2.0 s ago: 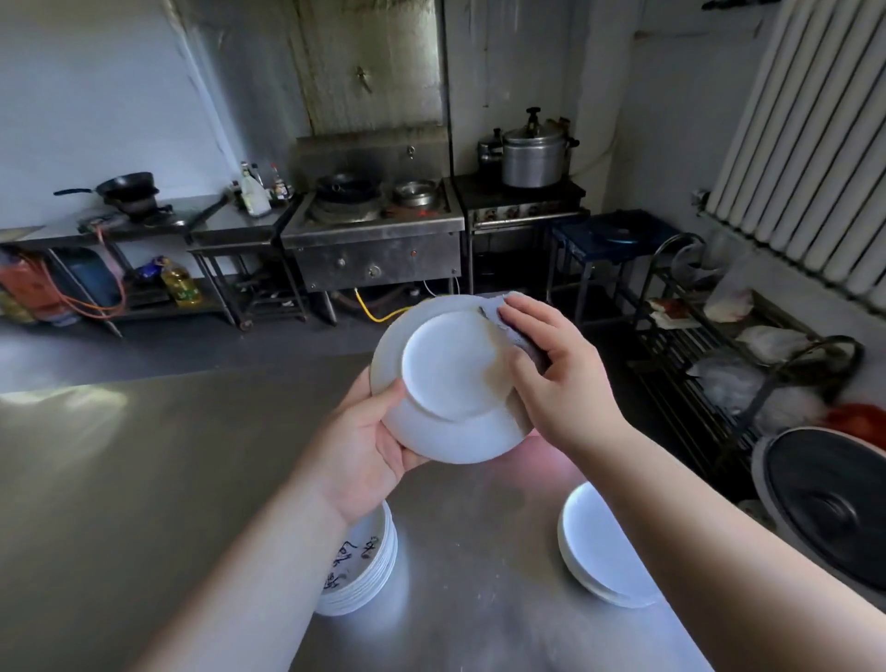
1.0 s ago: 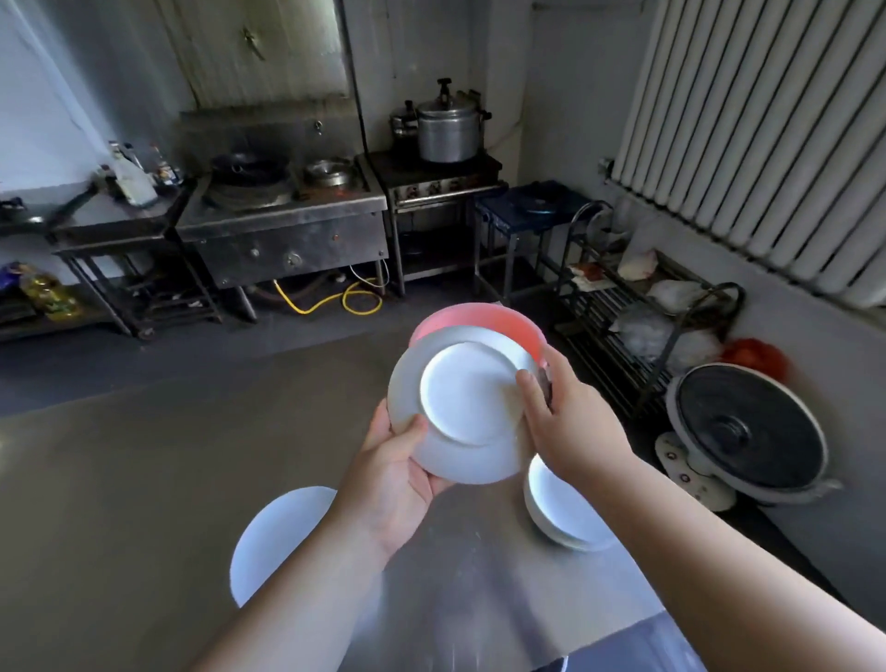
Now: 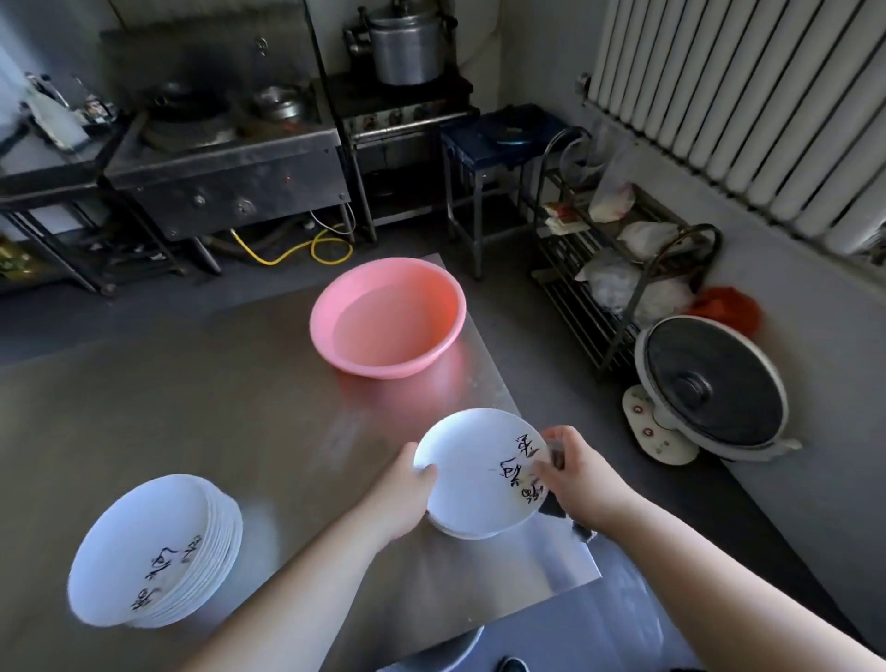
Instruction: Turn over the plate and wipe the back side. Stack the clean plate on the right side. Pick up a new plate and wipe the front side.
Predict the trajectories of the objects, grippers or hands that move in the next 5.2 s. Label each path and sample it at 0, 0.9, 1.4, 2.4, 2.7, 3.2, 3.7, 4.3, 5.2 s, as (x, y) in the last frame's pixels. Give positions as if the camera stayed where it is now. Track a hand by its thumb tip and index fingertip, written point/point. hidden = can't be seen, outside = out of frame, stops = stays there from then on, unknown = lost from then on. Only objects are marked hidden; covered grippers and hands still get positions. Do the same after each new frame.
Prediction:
white plate with calligraphy: (140, 549) (140, 549) (140, 549) (152, 539) (181, 535) (314, 568) (331, 561) (336, 555) (337, 551)
gray wiping cloth: (561, 499) (530, 450) (373, 442) (211, 518) (248, 523) (376, 597) (347, 571) (317, 543) (332, 586)
left hand: (430, 463)/(436, 456) (427, 475)/(412, 466) (234, 490)/(227, 483) (69, 575)/(63, 569) (110, 585)/(103, 545) (257, 609)/(257, 570) (281, 601)/(279, 562) (295, 607)/(280, 555) (297, 607)/(277, 555)
right hand: (539, 463)/(541, 444) (512, 449)/(533, 445) (347, 452)/(370, 432) (202, 515)/(222, 515) (233, 523)/(247, 518) (365, 547)/(376, 558) (390, 534)/(399, 547) (299, 617)/(322, 549) outside/(344, 608)

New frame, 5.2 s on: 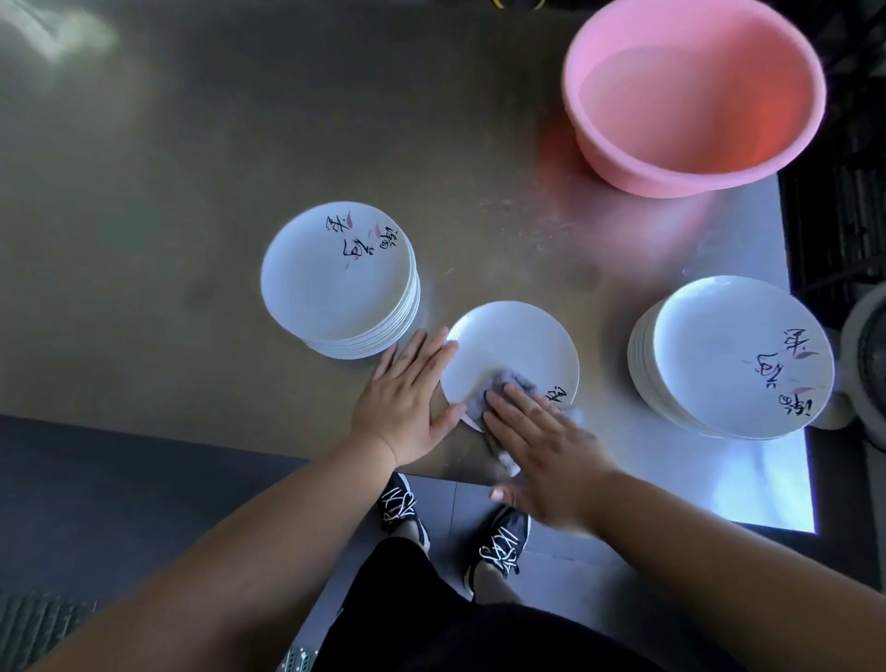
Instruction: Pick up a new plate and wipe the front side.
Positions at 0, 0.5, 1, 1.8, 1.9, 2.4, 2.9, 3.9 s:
gray wiping cloth: (501, 399) (515, 368) (548, 325) (548, 366) (539, 345) (536, 351) (535, 370) (534, 389)
left hand: (456, 399)/(446, 341) (456, 398)/(444, 342) (454, 397)/(443, 339) (477, 432)/(451, 403) (478, 423)/(454, 405) (499, 429)/(467, 414) (480, 424)/(473, 391) (473, 422)/(468, 390)
right hand: (486, 483)/(500, 421) (496, 438)/(513, 383) (512, 397)/(538, 336) (510, 418)/(540, 358) (517, 388)/(539, 330) (512, 402)/(537, 345) (507, 422)/(534, 364) (497, 438)/(527, 385)

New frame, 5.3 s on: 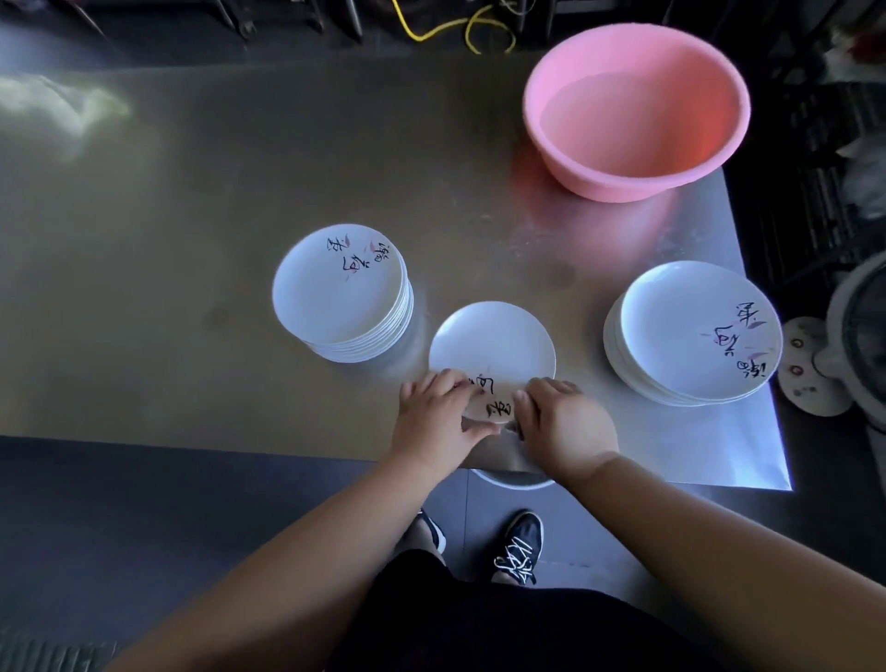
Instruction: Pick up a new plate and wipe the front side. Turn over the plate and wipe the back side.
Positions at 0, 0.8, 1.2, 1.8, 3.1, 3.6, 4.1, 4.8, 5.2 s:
white plate with calligraphy: (493, 362) (505, 357) (561, 282) (693, 321) (824, 271) (856, 223) outside (766, 215) (768, 198)
gray wiping cloth: (515, 428) (553, 401) (668, 286) (835, 348) outside outside outside outside outside
left hand: (497, 429)/(476, 398) (473, 345)/(438, 349) (497, 267)/(484, 257) (627, 304)/(633, 266) (754, 263)/(758, 201) (760, 220)/(744, 146) (793, 233)/(757, 142) (681, 177)/(705, 106) (713, 186)/(718, 112)
right hand: (521, 392)/(534, 414) (562, 354)/(576, 353) (644, 262)/(660, 254) (832, 311)/(827, 286) (830, 329)/outside outside outside outside outside

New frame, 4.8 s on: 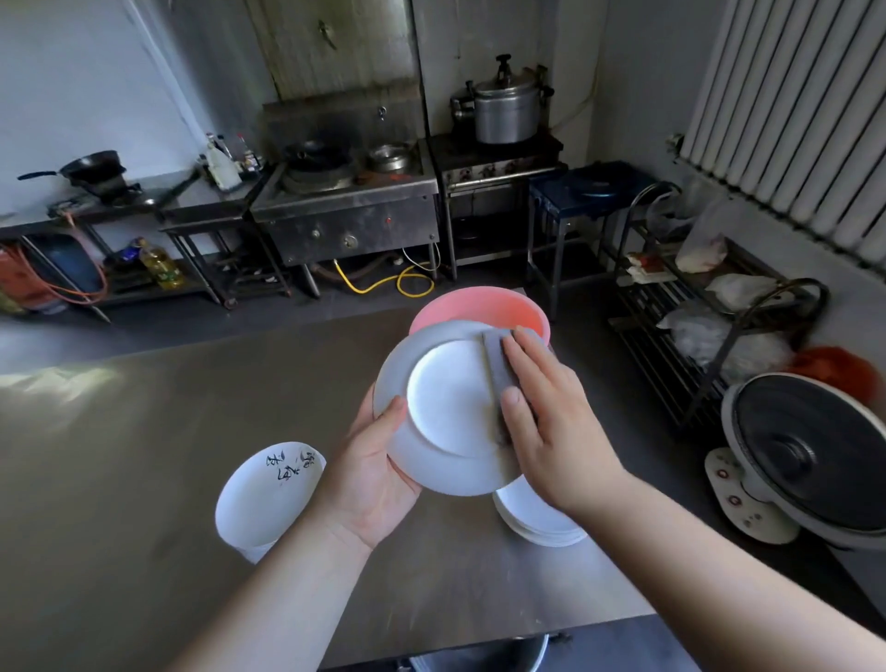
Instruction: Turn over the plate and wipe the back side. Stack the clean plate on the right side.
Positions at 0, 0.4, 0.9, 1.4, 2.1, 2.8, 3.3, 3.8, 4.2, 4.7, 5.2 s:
white plate with calligraphy: (455, 407) (458, 399) (469, 391) (486, 376) (453, 366) (516, 463) (559, 487) (547, 485) (547, 485) (567, 477) (567, 477)
gray wiping cloth: (500, 367) (506, 360) (524, 357) (538, 333) (493, 367) (587, 523) (649, 516) (609, 471) (607, 469) hidden hidden
left hand: (408, 398)/(421, 363) (415, 401)/(428, 365) (438, 411)/(439, 372) (452, 380)/(456, 340) (422, 375)/(424, 337) (474, 432)/(489, 417) (508, 469)/(523, 460) (506, 470)/(495, 462) (505, 471)/(494, 464) (366, 458)/(359, 447) (216, 511)/(210, 500)
right hand: (510, 386)/(512, 338) (519, 381)/(504, 342) (525, 380)/(536, 335) (550, 350)/(531, 316) (460, 402)/(493, 350) (583, 438)/(567, 493) (618, 476)/(620, 473) (605, 462)/(606, 458) (600, 459)/(610, 459) (437, 444)/(453, 422) (294, 470)/(321, 472)

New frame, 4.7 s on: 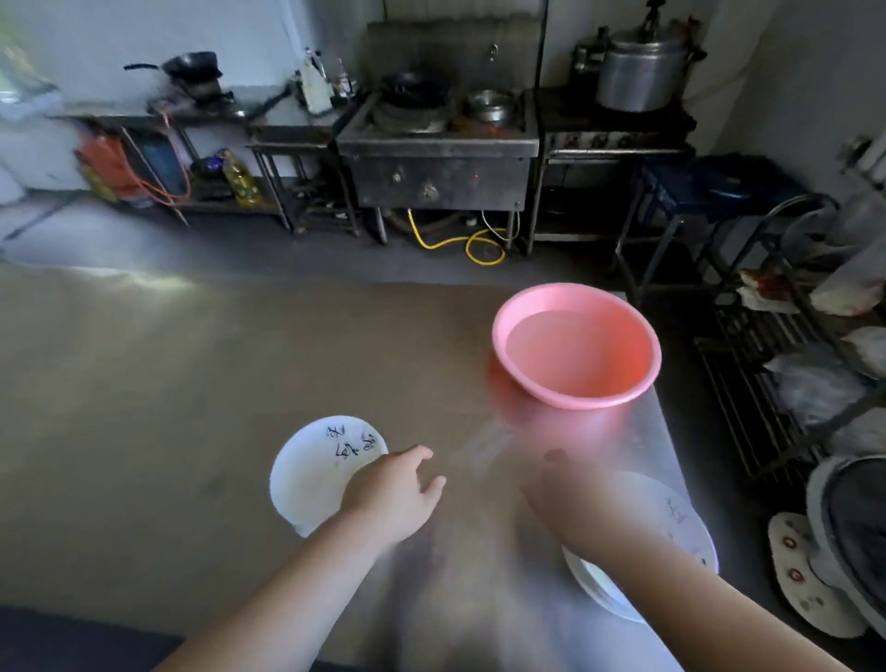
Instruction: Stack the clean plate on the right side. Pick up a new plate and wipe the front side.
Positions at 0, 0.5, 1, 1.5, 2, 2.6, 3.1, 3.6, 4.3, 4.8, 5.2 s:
white plate with calligraphy: (325, 470) (325, 470) (328, 469) (417, 523) (464, 562) (467, 557) stops
gray wiping cloth: hidden hidden hidden (484, 544) (524, 582) (466, 528) (460, 568) (464, 574) (483, 601) (504, 558) (509, 541)
left hand: (440, 471)/(431, 452) (273, 476)/(268, 460) (272, 476)/(258, 484) (361, 541)/(355, 532) (411, 573)/(405, 566) (423, 586)/(417, 525) stops
right hand: (525, 480)/(543, 454) (358, 457)/(384, 463) (383, 466)/(394, 463) (475, 534)/(485, 533) (517, 579)/(528, 577) (459, 571)/(475, 524) (434, 663)/(438, 590) (451, 638)/(453, 574) outside/(471, 616) (484, 627)/(501, 569) (484, 594)/(503, 526)

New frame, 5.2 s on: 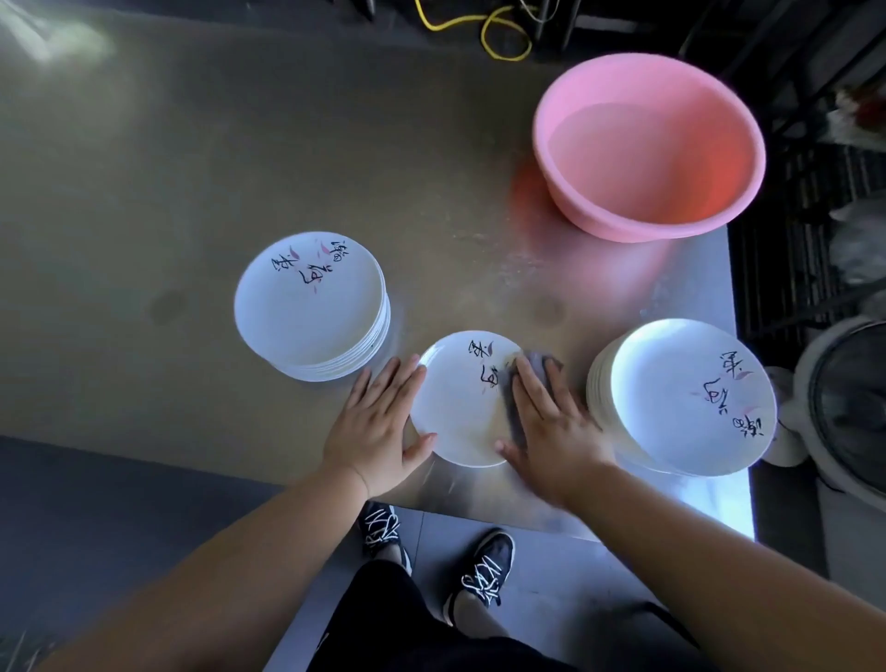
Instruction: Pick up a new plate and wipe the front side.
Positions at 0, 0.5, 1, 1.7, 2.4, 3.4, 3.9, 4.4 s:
white plate with calligraphy: (473, 398) (474, 401) (466, 387) (456, 392) (469, 402) (459, 379) (464, 378) (467, 382)
gray wiping cloth: (527, 388) (525, 440) (517, 395) (509, 367) (524, 396) (519, 376) (525, 395) (510, 435)
left hand: (429, 431)/(416, 367) (435, 440)/(414, 379) (429, 434)/(418, 424) (436, 451)/(431, 423) (464, 462)/(446, 417) (444, 446)/(440, 418) (443, 447)/(442, 418) (433, 393)/(404, 365)
right hand: (495, 440)/(519, 371) (489, 484)/(518, 423) (474, 435)/(509, 379) (477, 408)/(495, 356) (490, 438)/(510, 386) (481, 421)/(504, 374) (497, 436)/(506, 404) (523, 393)/(545, 400)

